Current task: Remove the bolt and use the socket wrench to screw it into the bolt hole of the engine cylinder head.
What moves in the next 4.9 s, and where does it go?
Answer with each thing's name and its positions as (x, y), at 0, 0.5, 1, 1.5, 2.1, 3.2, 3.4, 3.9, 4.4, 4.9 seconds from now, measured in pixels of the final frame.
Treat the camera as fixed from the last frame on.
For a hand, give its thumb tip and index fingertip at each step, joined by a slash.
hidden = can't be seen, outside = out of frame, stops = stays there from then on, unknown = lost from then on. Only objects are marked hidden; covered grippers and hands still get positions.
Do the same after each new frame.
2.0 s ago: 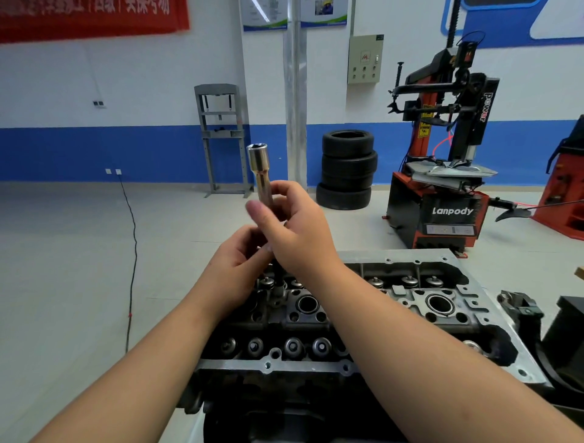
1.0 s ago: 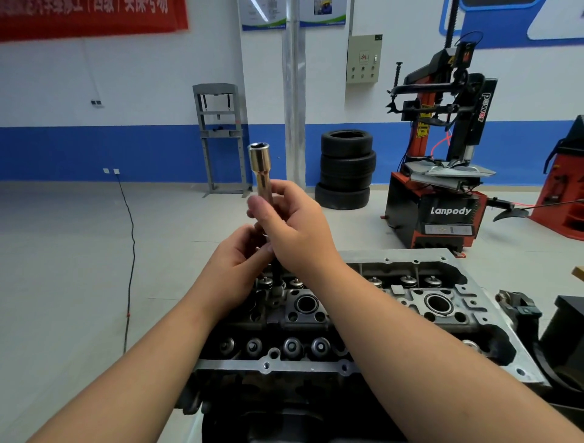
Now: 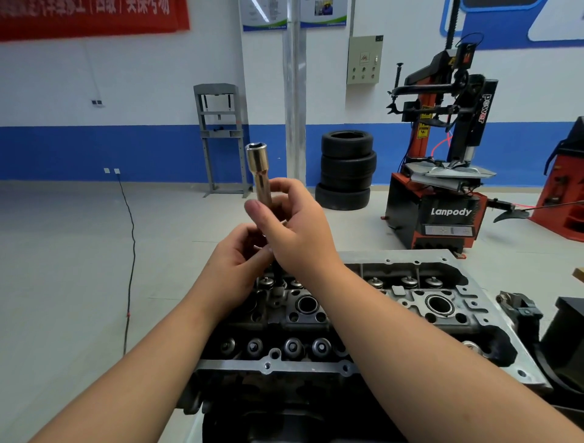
right hand: (249, 200)/(258, 191) (252, 196)/(263, 192) (252, 196)/(263, 196) (253, 196)/(262, 195) (258, 195)/(257, 198) (267, 190)/(258, 200) (255, 198)/(262, 193) (250, 203)/(261, 198) (252, 202)/(262, 202) (253, 200)/(262, 201)

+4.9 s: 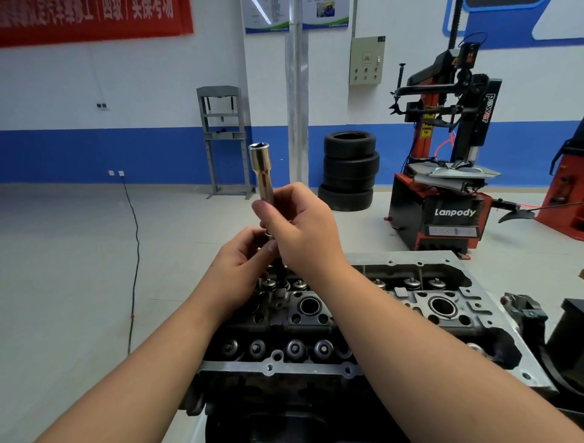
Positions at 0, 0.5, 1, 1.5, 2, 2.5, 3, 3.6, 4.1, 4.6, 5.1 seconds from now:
right hand: (255, 202)/(264, 203) (258, 201)/(262, 202) (257, 201)/(263, 201) (258, 199)/(261, 202) (260, 196)/(262, 202) (257, 199)/(261, 203) (263, 192)/(264, 199) (266, 191)/(262, 196) (260, 197)/(265, 202) (263, 192)/(261, 203) (260, 197)/(257, 203)

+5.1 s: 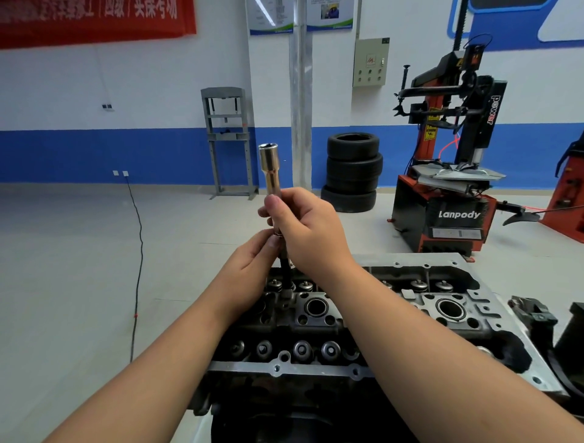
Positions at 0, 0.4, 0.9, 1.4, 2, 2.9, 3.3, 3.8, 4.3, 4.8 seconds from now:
left hand: (277, 235)/(294, 237) (289, 237)/(292, 236) (297, 234)/(293, 223) (294, 241)/(292, 232) (291, 233)/(296, 230) (291, 233)/(294, 232) (280, 230)/(296, 233) stops
right hand: (268, 198)/(265, 204) (265, 198)/(274, 205) (258, 203)/(271, 203) (257, 207)/(271, 209) (263, 203)/(264, 213) (263, 201)/(267, 195) (272, 194)/(264, 197) stops

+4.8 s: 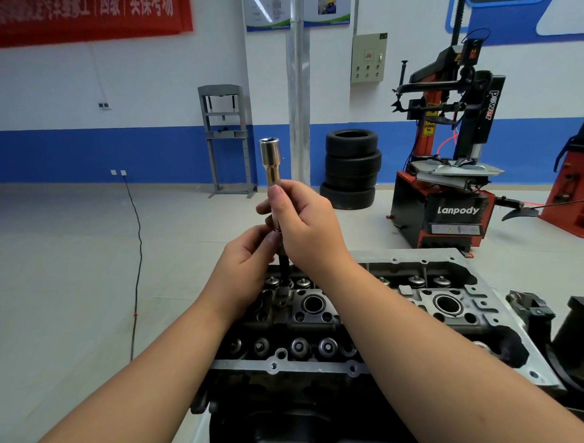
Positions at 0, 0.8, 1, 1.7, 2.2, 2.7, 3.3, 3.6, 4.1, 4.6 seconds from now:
left hand: (277, 229)/(290, 230) (277, 227)/(293, 227) (283, 230)/(293, 228) (289, 234)/(291, 230) (287, 233)/(287, 228) (285, 229)/(290, 227) (276, 226)/(295, 223) (288, 236)/(286, 228) (288, 233)/(289, 228) (283, 230)/(290, 224)
right hand: (270, 190)/(263, 192) (269, 189)/(262, 192) (268, 189)/(261, 191) (261, 192)/(270, 199) (261, 195)/(267, 197) (263, 195)/(266, 198) (269, 192)/(264, 194) (258, 199)/(265, 195) (259, 197)/(265, 199) (263, 193)/(271, 196)

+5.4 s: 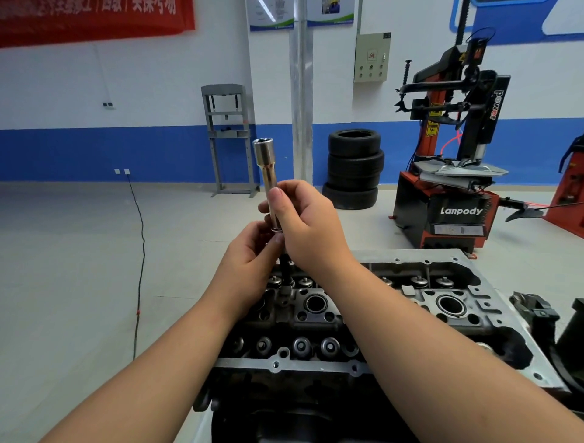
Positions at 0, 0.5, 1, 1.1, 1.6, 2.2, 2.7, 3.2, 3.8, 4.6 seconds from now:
right hand: (268, 192)/(267, 193) (268, 193)/(265, 189) (266, 193)/(264, 193) (258, 198)/(268, 198) (261, 198)/(270, 197) (268, 193)/(267, 197) (268, 194)/(266, 194) (265, 200)/(261, 205) (271, 195)/(263, 188) (273, 195)/(264, 179)

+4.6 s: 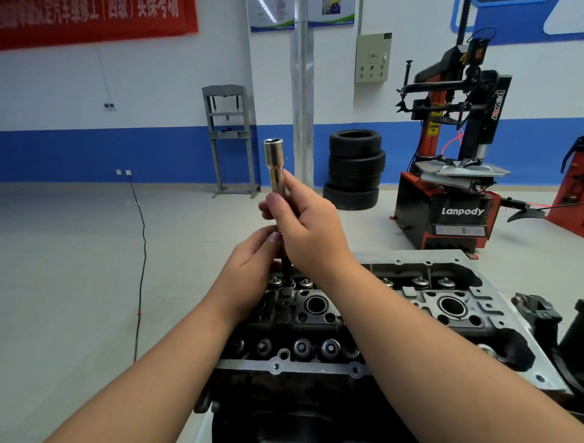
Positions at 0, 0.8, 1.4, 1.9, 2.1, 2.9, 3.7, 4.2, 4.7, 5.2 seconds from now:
chrome socket wrench extension with black bit: (279, 198) (273, 201) (278, 199) (280, 200) (279, 198) (278, 201) (254, 173) (156, 234) (172, 242) (373, 210)
long dark cylinder head bolt: hidden hidden hidden hidden hidden hidden hidden hidden (287, 267) (535, 246)
left hand: (278, 230)/(298, 229) (292, 236)/(291, 225) (281, 229)/(298, 227) (279, 228)/(298, 228) (289, 235)/(289, 231) (281, 229)/(291, 228) (276, 195)/(275, 201) (184, 223)/(197, 237) (200, 237)/(210, 251) (406, 203)/(415, 221)
right hand: (273, 196)/(264, 180) (260, 203)/(266, 191) (273, 195)/(266, 195) (276, 194)/(266, 192) (263, 198)/(270, 187) (277, 192)/(267, 186) (308, 172)/(292, 193) (283, 272)/(289, 272) (280, 235)/(284, 234) (553, 199)/(552, 189)

